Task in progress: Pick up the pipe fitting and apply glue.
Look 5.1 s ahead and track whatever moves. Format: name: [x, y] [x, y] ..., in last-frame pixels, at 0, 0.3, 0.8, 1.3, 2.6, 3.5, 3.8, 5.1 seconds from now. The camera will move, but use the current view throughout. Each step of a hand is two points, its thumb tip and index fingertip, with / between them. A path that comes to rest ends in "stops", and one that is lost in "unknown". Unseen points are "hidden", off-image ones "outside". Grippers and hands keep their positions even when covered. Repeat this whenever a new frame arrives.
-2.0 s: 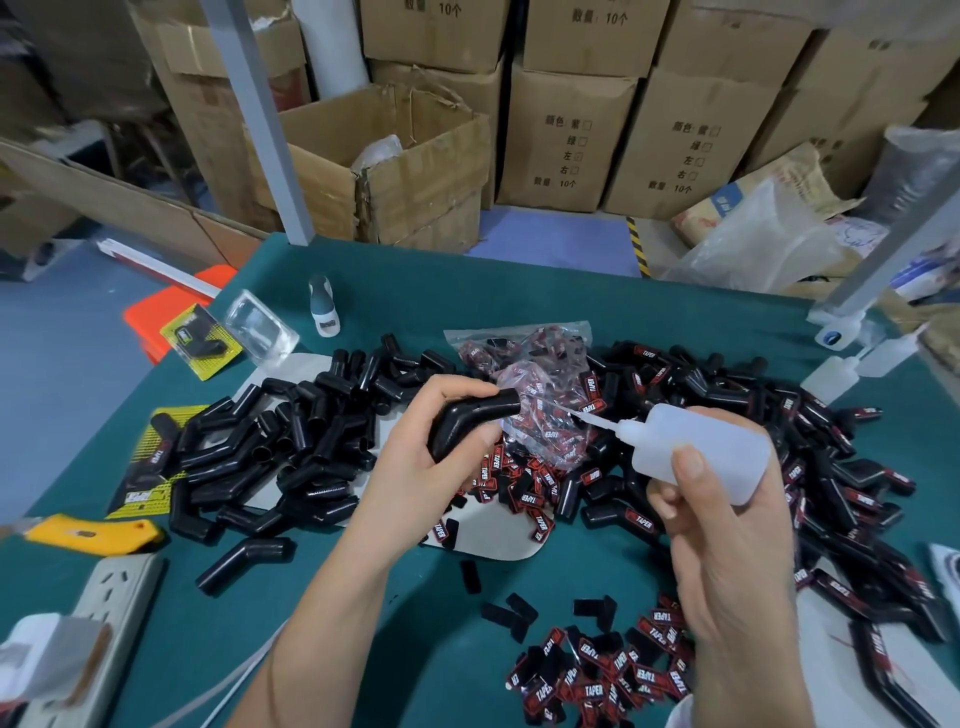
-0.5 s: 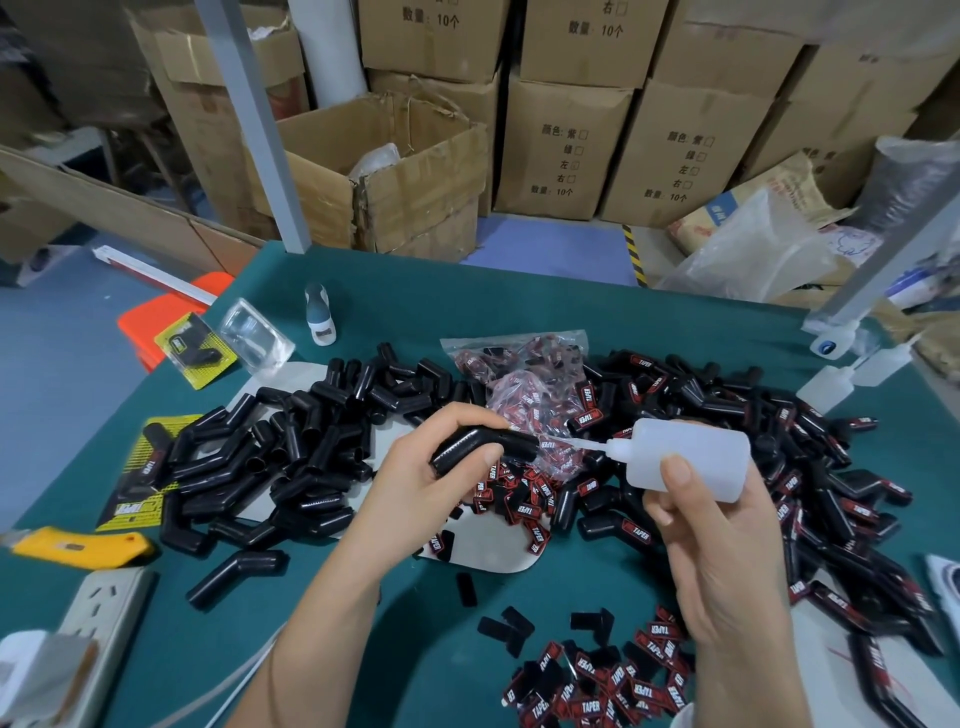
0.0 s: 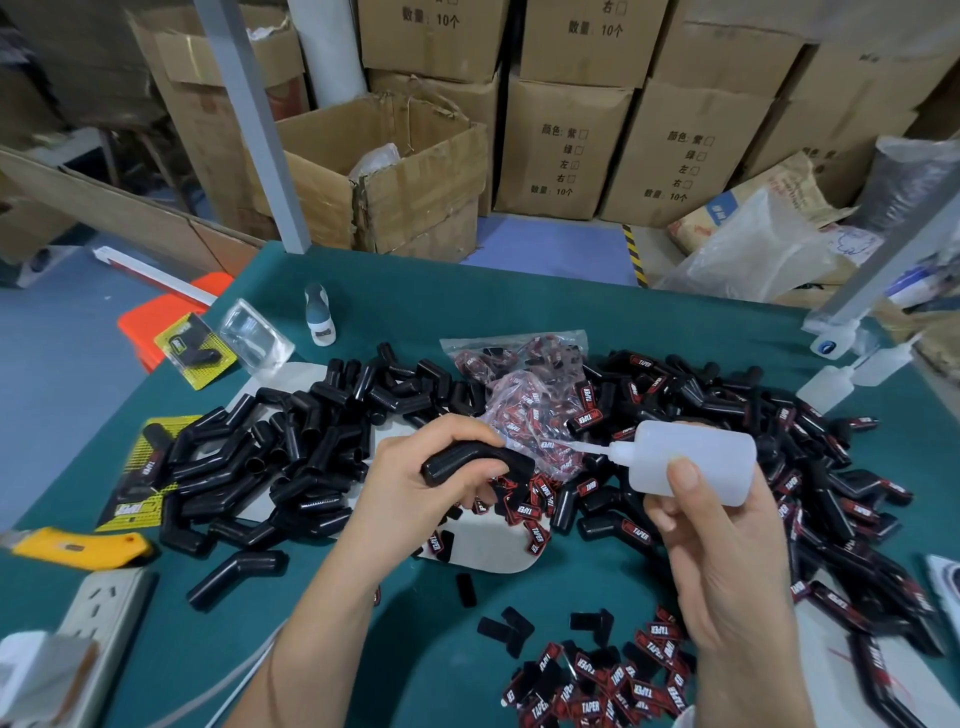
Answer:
black elbow pipe fitting: [474, 452] [468, 453] [490, 428] [492, 437] [484, 428] [480, 469] [486, 479] [484, 486]
white glue squeeze bottle: [687, 461] [691, 462] [686, 461] [720, 481] [683, 489] [638, 525] [634, 533] [630, 544]
left hand: [495, 459]/[497, 445] [492, 463]/[493, 451] [486, 440]/[508, 406] [486, 451]/[493, 419] [470, 440]/[494, 400] [476, 487]/[479, 450] [472, 496]/[480, 459] [479, 509]/[478, 472]
right hand: [681, 459]/[680, 428] [685, 462]/[683, 427] [687, 458]/[688, 421] [713, 474]/[728, 439] [667, 495]/[693, 454] [626, 527]/[644, 496] [619, 535]/[637, 505] [610, 549]/[632, 515]

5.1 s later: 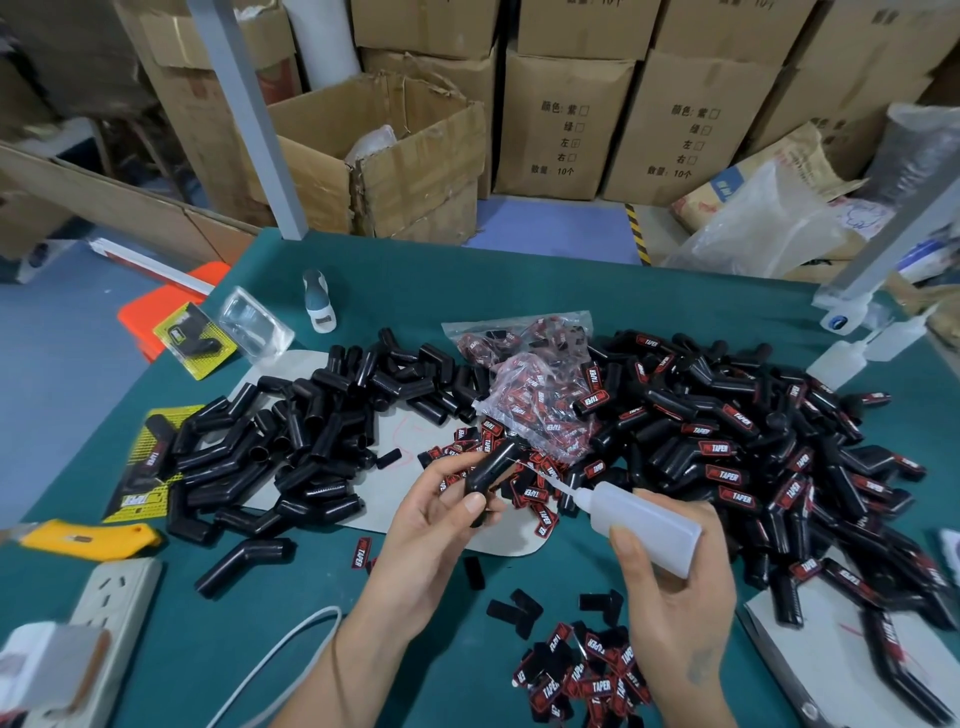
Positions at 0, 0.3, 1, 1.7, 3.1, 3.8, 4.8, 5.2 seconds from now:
right hand: [620, 531]/[642, 496] [621, 530]/[642, 496] [625, 529]/[643, 496] [627, 531]/[643, 497] [618, 536]/[634, 499] [618, 535]/[631, 498] [610, 539]/[629, 503] [606, 542]/[623, 506]

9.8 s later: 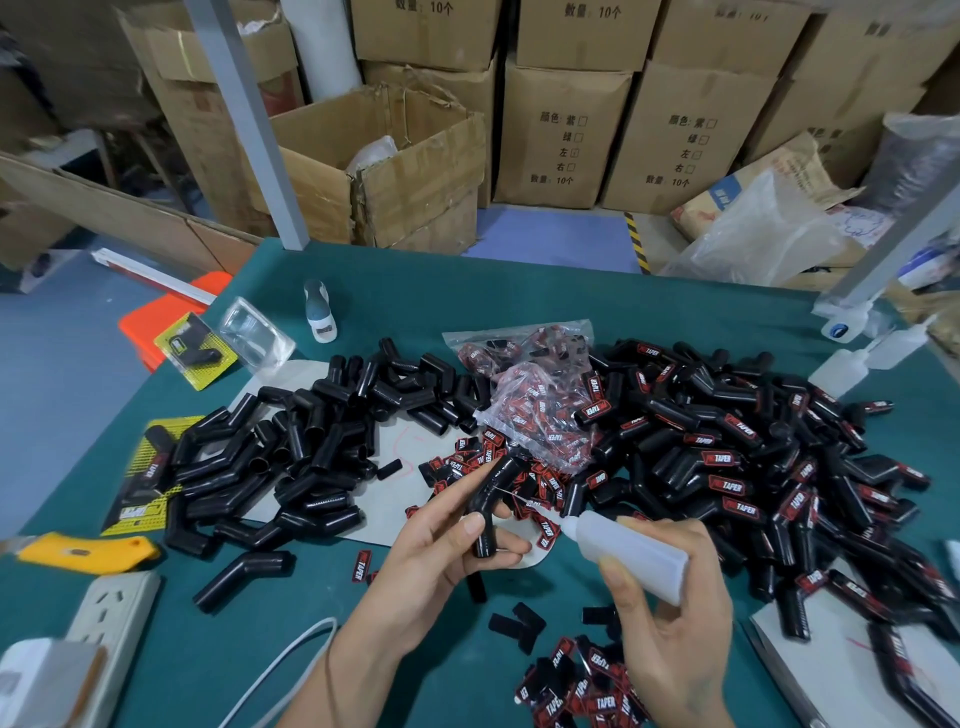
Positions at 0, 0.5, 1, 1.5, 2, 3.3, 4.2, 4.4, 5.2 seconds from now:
white glue squeeze bottle: [629, 554] [644, 550] [647, 549] [647, 549] [650, 549] [647, 550] [648, 550] [643, 552] [637, 552]
right hand: [617, 553]/[631, 515] [633, 548]/[649, 513] [632, 549]/[649, 513] [633, 549]/[649, 511] [635, 550]/[651, 513] [631, 550]/[647, 515] [634, 550]/[650, 512] [628, 551]/[644, 516] [614, 555]/[635, 520]

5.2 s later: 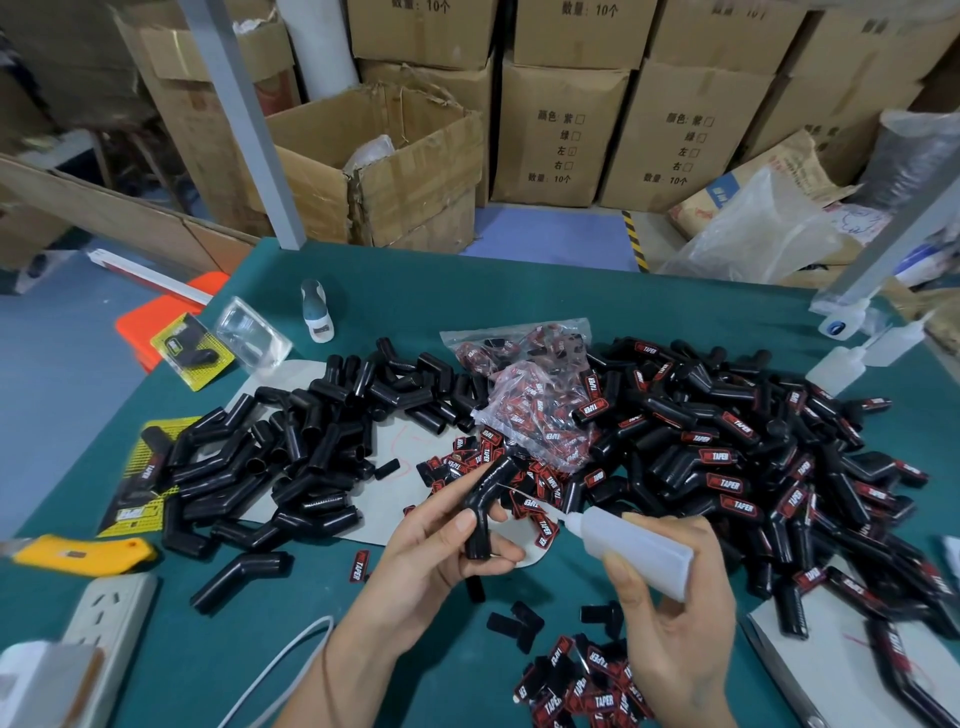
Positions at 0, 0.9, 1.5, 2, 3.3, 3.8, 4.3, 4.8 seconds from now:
right hand: [611, 554]/[632, 518] [620, 551]/[639, 515] [630, 547]/[646, 512] [604, 562]/[620, 523] [608, 555]/[624, 518] [611, 561]/[631, 522] [620, 558]/[637, 520] [630, 547]/[642, 509]

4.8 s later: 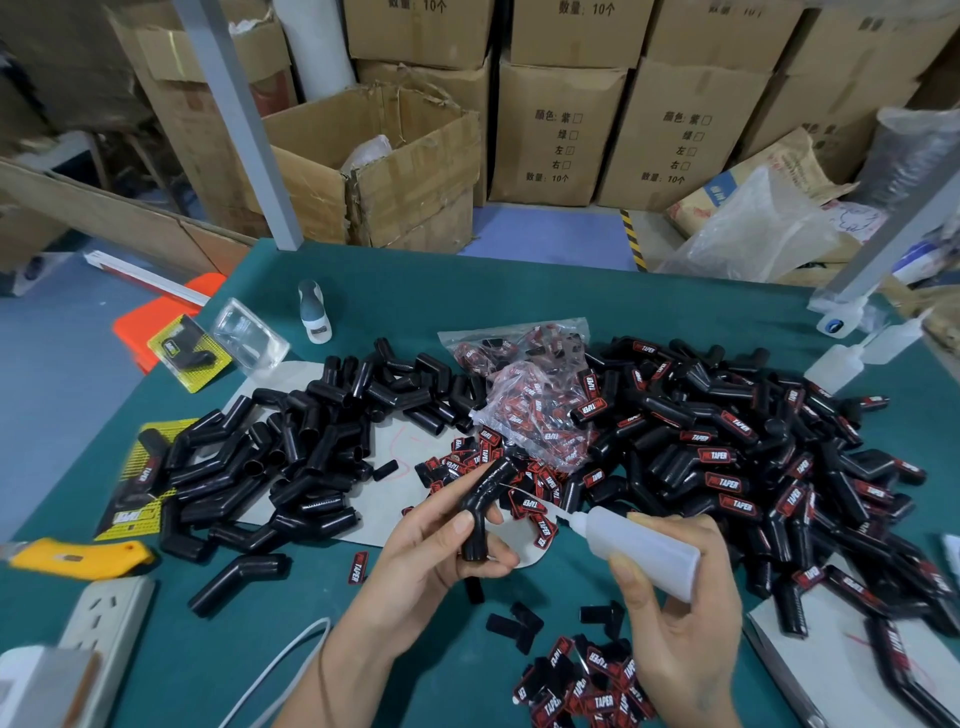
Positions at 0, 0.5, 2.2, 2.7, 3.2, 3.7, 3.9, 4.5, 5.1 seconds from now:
black elbow pipe fitting: [480, 492] [476, 498] hidden [504, 448] stops
white glue squeeze bottle: [639, 551] [662, 539] hidden [633, 559] [628, 562] [613, 572] [611, 574] [619, 568] [611, 576]
left hand: [486, 514]/[492, 472] [491, 511]/[461, 439] unknown
right hand: [628, 548]/[640, 510] [648, 546]/[661, 512] unknown

